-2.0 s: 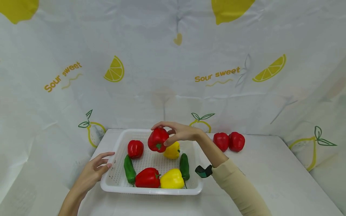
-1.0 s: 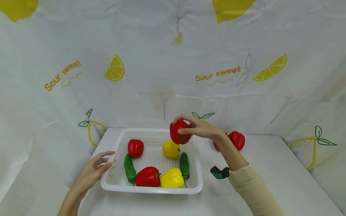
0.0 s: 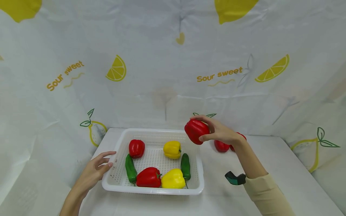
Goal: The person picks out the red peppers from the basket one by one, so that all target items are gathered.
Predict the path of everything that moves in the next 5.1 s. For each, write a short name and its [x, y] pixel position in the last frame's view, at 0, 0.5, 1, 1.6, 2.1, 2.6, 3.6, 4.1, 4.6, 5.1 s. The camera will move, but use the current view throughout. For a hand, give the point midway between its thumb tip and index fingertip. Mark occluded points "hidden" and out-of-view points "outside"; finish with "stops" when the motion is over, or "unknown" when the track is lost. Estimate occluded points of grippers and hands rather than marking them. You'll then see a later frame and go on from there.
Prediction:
red bell pepper: [197, 131] [200, 131] [203, 130] [206, 131] [207, 131] [210, 129] [217, 130] [224, 130] [239, 130] [249, 133]
right hand: [200, 131] [203, 131] [207, 131] [211, 132] [212, 130] [216, 127] [222, 127] [226, 131] [241, 129] [250, 132]

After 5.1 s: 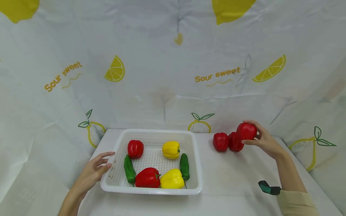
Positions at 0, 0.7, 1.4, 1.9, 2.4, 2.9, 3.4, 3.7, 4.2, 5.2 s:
red bell pepper: [247, 132] [256, 138] [253, 144] stops
right hand: [248, 132] [256, 138] [255, 143] [253, 141] [254, 140] [257, 132] [243, 128] [232, 126] [217, 125] [174, 132]

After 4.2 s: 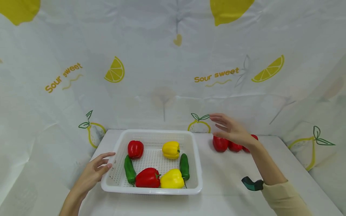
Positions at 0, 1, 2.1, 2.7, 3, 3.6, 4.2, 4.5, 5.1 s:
red bell pepper: [135, 149] [135, 149] [135, 149] [135, 149] [136, 150] [136, 154] [137, 155] stops
right hand: [216, 125] [173, 132] [147, 142] [139, 148] [140, 150] [139, 154] [139, 156] stops

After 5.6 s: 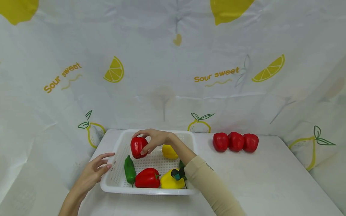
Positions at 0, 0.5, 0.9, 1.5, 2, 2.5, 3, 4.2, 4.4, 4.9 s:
red bell pepper: [139, 147] [144, 136] [156, 128] [183, 123] [202, 128] [215, 139] [222, 152] [224, 158] stops
right hand: [140, 148] [147, 137] [161, 128] [188, 122] [207, 129] [220, 140] [228, 153] [228, 159] stops

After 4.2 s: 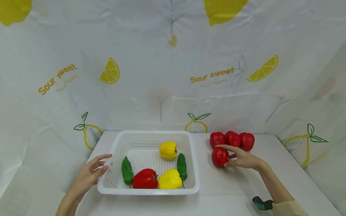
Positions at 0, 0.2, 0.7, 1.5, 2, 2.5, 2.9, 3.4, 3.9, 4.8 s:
right hand: [225, 158] [226, 157] [227, 157] [229, 154] [218, 145] [189, 143] [173, 146] [153, 158] [149, 174] [148, 179]

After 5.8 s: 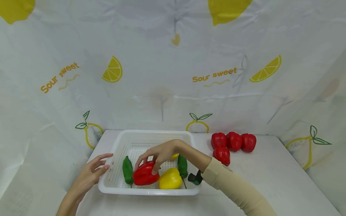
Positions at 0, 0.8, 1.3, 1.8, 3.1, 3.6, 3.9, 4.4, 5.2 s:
large red bell pepper: [146, 174] [163, 153] [175, 147] [185, 145] [204, 143] [208, 143] [209, 146] [215, 146] [238, 149]
right hand: [149, 174] [167, 149] [182, 144] [191, 146] [210, 140] [213, 140] [215, 140] [218, 146] [239, 150]

